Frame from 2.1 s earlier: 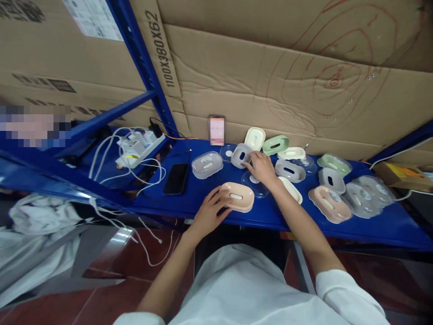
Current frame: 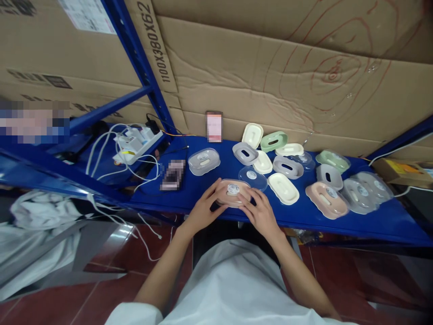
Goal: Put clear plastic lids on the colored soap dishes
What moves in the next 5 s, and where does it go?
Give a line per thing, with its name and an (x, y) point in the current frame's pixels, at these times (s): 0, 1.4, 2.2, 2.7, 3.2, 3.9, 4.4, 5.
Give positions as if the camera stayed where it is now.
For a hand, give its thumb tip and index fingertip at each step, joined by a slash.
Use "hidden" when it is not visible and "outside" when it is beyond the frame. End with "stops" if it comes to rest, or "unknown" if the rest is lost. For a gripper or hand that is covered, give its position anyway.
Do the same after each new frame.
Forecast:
pink soap dish: (233, 194) (231, 195) (218, 186) (204, 174) stops
clear plastic lid: (233, 191) (232, 193) (217, 185) (204, 171) stops
clear plastic lid: (252, 178) (252, 178) (252, 178) (238, 176) (233, 172) stops
cream soap dish base: (283, 189) (283, 189) (283, 189) (266, 189) (258, 189) (245, 199) (244, 197) (239, 201)
gray slotted soap dish: (288, 167) (288, 167) (288, 167) (288, 167) (288, 167) (282, 181) (277, 182) (240, 192)
left hand: (226, 205)/(227, 188) (225, 206)/(226, 188) (217, 197)/(211, 185) (226, 193)/(238, 184) (237, 195)/(243, 181) (235, 208)/(234, 207) (235, 208)/(234, 206) (234, 207)/(239, 197)
right hand: (243, 208)/(237, 194) (243, 209)/(237, 194) (259, 198)/(262, 180) (265, 203)/(257, 196) (266, 200)/(261, 195) (293, 175)/(289, 177) (277, 193)/(276, 184) (244, 210)/(238, 201)

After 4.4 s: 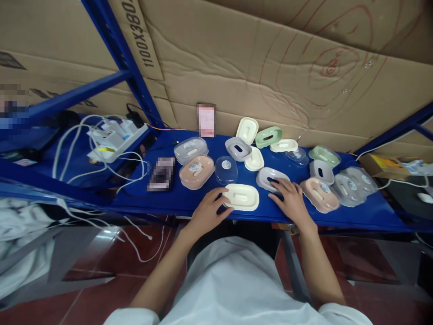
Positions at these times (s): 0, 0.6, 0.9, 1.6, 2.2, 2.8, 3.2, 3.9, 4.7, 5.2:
clear plastic lid: (226, 169) (226, 169) (226, 169) (246, 189) (228, 192) (232, 193) (229, 194) (230, 192) (215, 152) (215, 152)
cream soap dish base: (241, 197) (236, 201) (228, 203) (227, 198) hidden hidden hidden hidden hidden hidden
gray slotted soap dish: (273, 180) (236, 191) (228, 196) (227, 193) (228, 194) (233, 196) (229, 196) (230, 195) (216, 154) (216, 154)
cream soap dish base: (254, 160) (254, 160) (254, 160) (254, 160) (254, 160) (254, 160) (254, 160) (254, 160) (258, 157) (252, 178)
left hand: (231, 207)/(230, 205) (229, 207)/(234, 196) (221, 211)/(224, 202) (219, 206)/(221, 191) (220, 206)/(221, 186) (225, 208)/(226, 188) (222, 208)/(222, 189) (224, 208)/(222, 190) (205, 191)/(205, 181) (242, 190)/(247, 185)
right hand: (273, 190)/(272, 181) (240, 209)/(233, 200) (236, 192)/(228, 182) (255, 200)/(252, 185) (237, 208)/(230, 192) (244, 207)/(238, 195) (241, 211)/(234, 197) (242, 211)/(235, 196) (238, 166)/(238, 154) (258, 170)/(251, 164)

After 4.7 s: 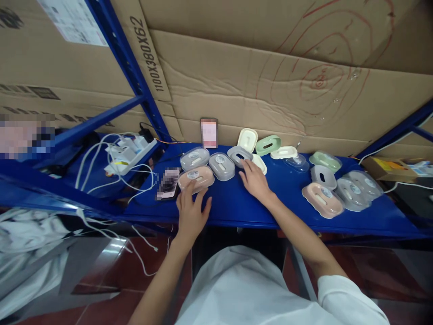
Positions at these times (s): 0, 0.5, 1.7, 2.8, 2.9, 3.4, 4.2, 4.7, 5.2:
cream soap dish base: (258, 164) (253, 184) (243, 174) hidden hidden hidden hidden hidden hidden
gray slotted soap dish: (239, 155) (239, 155) (252, 155) (246, 173) stops
clear plastic lid: hidden hidden hidden hidden hidden hidden hidden (285, 163) (259, 163)
cream soap dish base: (284, 153) (284, 153) (284, 153) (284, 153) (284, 153) (284, 153) (284, 153) (281, 153) (271, 160)
clear plastic lid: (298, 162) (298, 162) (298, 162) (296, 160) (295, 159) (291, 162) (290, 158) stops
left hand: (209, 198)/(209, 189) (245, 197)/(250, 191) (238, 188)/(242, 183) (241, 185)/(247, 183) (240, 186)/(248, 184) (236, 188)/(246, 184) (238, 183)/(244, 178) (238, 182)/(241, 179) (239, 184)/(239, 181)
right hand: (240, 174)/(240, 162) (259, 177)/(253, 171) (259, 170)/(254, 163) (281, 160)/(291, 150) (280, 163)/(292, 153) (284, 165)/(295, 157) (271, 166)/(273, 159) (281, 166)/(290, 158) (257, 172)/(264, 164)

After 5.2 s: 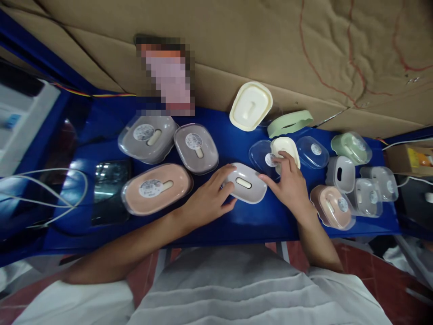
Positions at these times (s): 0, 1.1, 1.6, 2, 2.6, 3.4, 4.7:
gray slotted soap dish: (244, 183) (246, 185) (245, 186) (244, 186) (247, 187) (161, 128) (161, 127)
clear plastic lid: (267, 157) (248, 183) (248, 184) (247, 185) (250, 185) (163, 124) (162, 121)
cream soap dish base: (251, 106) (251, 106) (251, 106) (251, 106) (251, 106) (251, 106) (237, 176)
left hand: (233, 195)/(234, 191) (237, 199)/(241, 173) (234, 198)/(241, 176) (234, 198)/(240, 175) (234, 199)/(242, 176) (238, 204)/(233, 204) (232, 195)/(239, 189)
right hand: (262, 176)/(273, 158) (250, 204)/(244, 189) (250, 204)/(242, 187) (252, 204)/(242, 188) (251, 206)/(244, 192) (171, 153)/(155, 122) (279, 168)/(286, 157)

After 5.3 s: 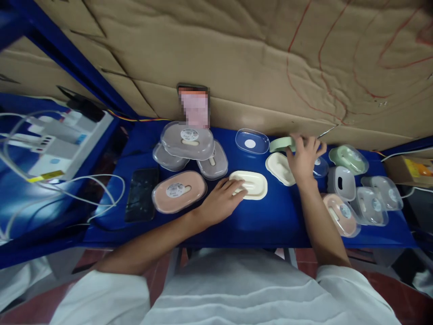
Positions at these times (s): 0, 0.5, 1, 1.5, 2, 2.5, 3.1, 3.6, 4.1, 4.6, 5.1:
cream soap dish base: (280, 168) (280, 168) (280, 168) (280, 168) (280, 168) (280, 168) (280, 168) (282, 165) (261, 193) (256, 188) (255, 186)
green slotted soap dish: (286, 144) (254, 184) (251, 185) (251, 186) (251, 190) (250, 188) (251, 188) (243, 149) stops
clear plastic lid: (252, 142) (252, 142) (252, 142) (248, 140) (260, 182) (252, 185) (252, 185) (243, 146) stops
clear plastic lid: (319, 166) (319, 166) (319, 166) (319, 166) (319, 166) (319, 166) (319, 166) (319, 166) (312, 163) (261, 184) (255, 186)
left hand: (236, 197)/(245, 193) (240, 196)/(248, 183) (241, 199)/(245, 183) (244, 200)/(244, 185) (246, 203)/(253, 193) (245, 203)/(249, 188) (242, 202)/(246, 190) (242, 199)/(250, 195) (245, 209)/(246, 199) (243, 201)/(252, 189) (243, 202)/(250, 192)
right hand: (291, 146)/(294, 135) (253, 205)/(249, 187) (248, 203)/(242, 186) (256, 154)/(252, 152) (286, 167)/(274, 166) (257, 208)/(254, 191) (259, 207)/(254, 196) (267, 168)/(271, 152) (294, 168)/(303, 156) (271, 197)/(268, 180) (263, 204)/(260, 188)

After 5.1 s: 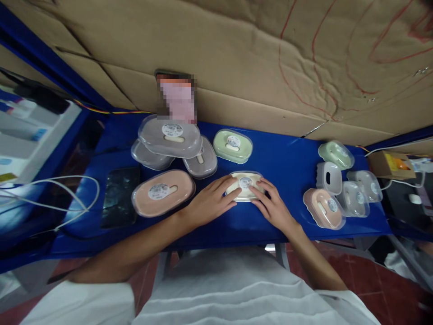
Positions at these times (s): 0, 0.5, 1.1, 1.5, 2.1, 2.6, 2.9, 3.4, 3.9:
cream soap dish base: (244, 188) (248, 186) (250, 188) (246, 188) (247, 191) (242, 196) (240, 199) (245, 196) hidden
clear plastic lid: (246, 184) (248, 183) (251, 181) (249, 181) (277, 161) stops
gray slotted soap dish: (329, 178) (329, 178) (329, 178) (329, 178) (329, 178) (322, 159) (259, 179) (245, 185) (245, 186)
left hand: (234, 201)/(241, 191) (237, 200)/(243, 190) (238, 196)/(246, 187) (238, 196)/(244, 188) (234, 199)/(236, 196) (233, 200)/(234, 197) (232, 198)/(246, 190) (234, 201)/(237, 194) (235, 199)/(238, 186)
right hand: (255, 202)/(251, 187) (257, 201)/(253, 186) (259, 199)/(259, 184) (259, 199)/(257, 187) (294, 173)/(307, 162) (317, 168)/(322, 162) (265, 198)/(255, 184) (256, 204)/(247, 194) (274, 175)/(279, 161)

